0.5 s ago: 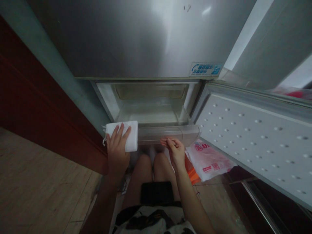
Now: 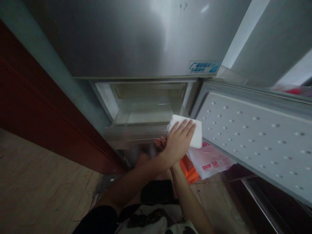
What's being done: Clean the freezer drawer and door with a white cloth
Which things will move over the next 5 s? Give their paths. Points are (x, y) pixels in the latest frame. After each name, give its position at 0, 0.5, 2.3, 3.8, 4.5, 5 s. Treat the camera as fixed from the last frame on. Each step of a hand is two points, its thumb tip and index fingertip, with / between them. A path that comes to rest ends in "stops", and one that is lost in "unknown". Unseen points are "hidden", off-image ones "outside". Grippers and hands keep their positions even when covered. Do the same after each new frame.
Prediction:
white cloth: (186, 131) (163, 133) (173, 132) (181, 134) (123, 137) (195, 135)
left hand: (188, 136)/(194, 125) (164, 138)/(172, 126) (176, 139)/(183, 128) (186, 140)/(192, 130) (132, 144)/(132, 129) (199, 142)/(205, 132)

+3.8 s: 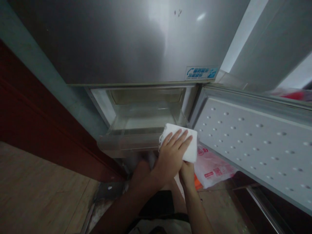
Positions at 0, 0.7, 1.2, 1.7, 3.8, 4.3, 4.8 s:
white cloth: (179, 142) (118, 146) (195, 143) (141, 149) (132, 151) (196, 146) (163, 150)
left hand: (185, 149)/(192, 138) (128, 154)/(128, 138) (199, 151)/(205, 139) (147, 156)/(151, 141) (141, 157)/(138, 145) (199, 154)/(205, 142) (166, 157)/(173, 145)
right hand: (176, 153)/(176, 147) (184, 153)/(197, 144) (180, 144)/(182, 131) (179, 153)/(196, 144) (183, 154)/(195, 144) (182, 145)/(183, 132) (184, 154)/(194, 143)

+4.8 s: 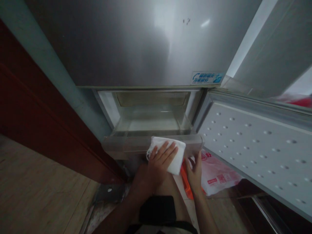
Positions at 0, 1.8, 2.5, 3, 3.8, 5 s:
white cloth: (167, 153) (175, 156) (117, 159) (117, 157) (117, 158) (119, 160)
left hand: (170, 161)/(177, 149) (177, 163)/(185, 154) (125, 161)/(120, 154) (127, 159)/(121, 150) (123, 162)/(113, 152) (124, 159)/(109, 155)

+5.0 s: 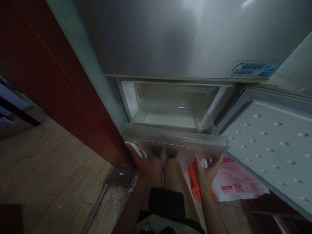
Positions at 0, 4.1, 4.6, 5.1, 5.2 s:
white cloth: (136, 150) (133, 144) (142, 151) (143, 153) (139, 148)
left hand: (141, 150)/(128, 144) (141, 148)/(129, 139) (149, 155)/(139, 145) (149, 159)/(144, 148) (147, 154)/(140, 144)

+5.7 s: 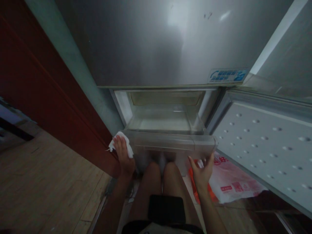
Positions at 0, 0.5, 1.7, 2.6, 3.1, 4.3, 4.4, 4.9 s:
white cloth: (121, 144) (162, 149) (199, 150) (197, 155) (196, 153) (199, 150) (199, 152) (184, 156)
left hand: (133, 151)/(126, 140) (169, 159)/(172, 143) (205, 162)/(217, 155) (201, 164)/(212, 158) (201, 163)/(213, 156) (202, 163)/(210, 161) (200, 164)/(209, 161) (185, 164)/(192, 162)
right hand: (190, 157)/(210, 149) (194, 160)/(212, 150) (210, 169)/(209, 161) (217, 167)/(213, 159) (217, 166)/(207, 158) (215, 167)/(207, 160) stops

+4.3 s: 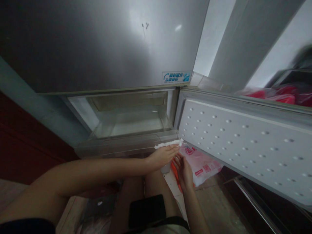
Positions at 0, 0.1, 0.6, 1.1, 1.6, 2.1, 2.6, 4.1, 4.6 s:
white cloth: (168, 146) (169, 147) (157, 154) (156, 157) (156, 146) (158, 146) (163, 148) (139, 169) (136, 181)
left hand: (171, 156)/(178, 153) (170, 157)/(178, 153) (157, 161)/(165, 158) (160, 166)/(166, 160) (157, 159)/(166, 152) (156, 159)/(166, 153) (160, 158)/(169, 155) (135, 170)/(140, 164) unknown
right hand: (184, 157)/(178, 153) (184, 157)/(179, 153) (183, 157)/(177, 154) (181, 157)/(176, 153) (181, 157)/(176, 154) (181, 157)/(176, 152) (179, 157)/(175, 152) (169, 176)/(165, 175) (131, 206)/(128, 201)

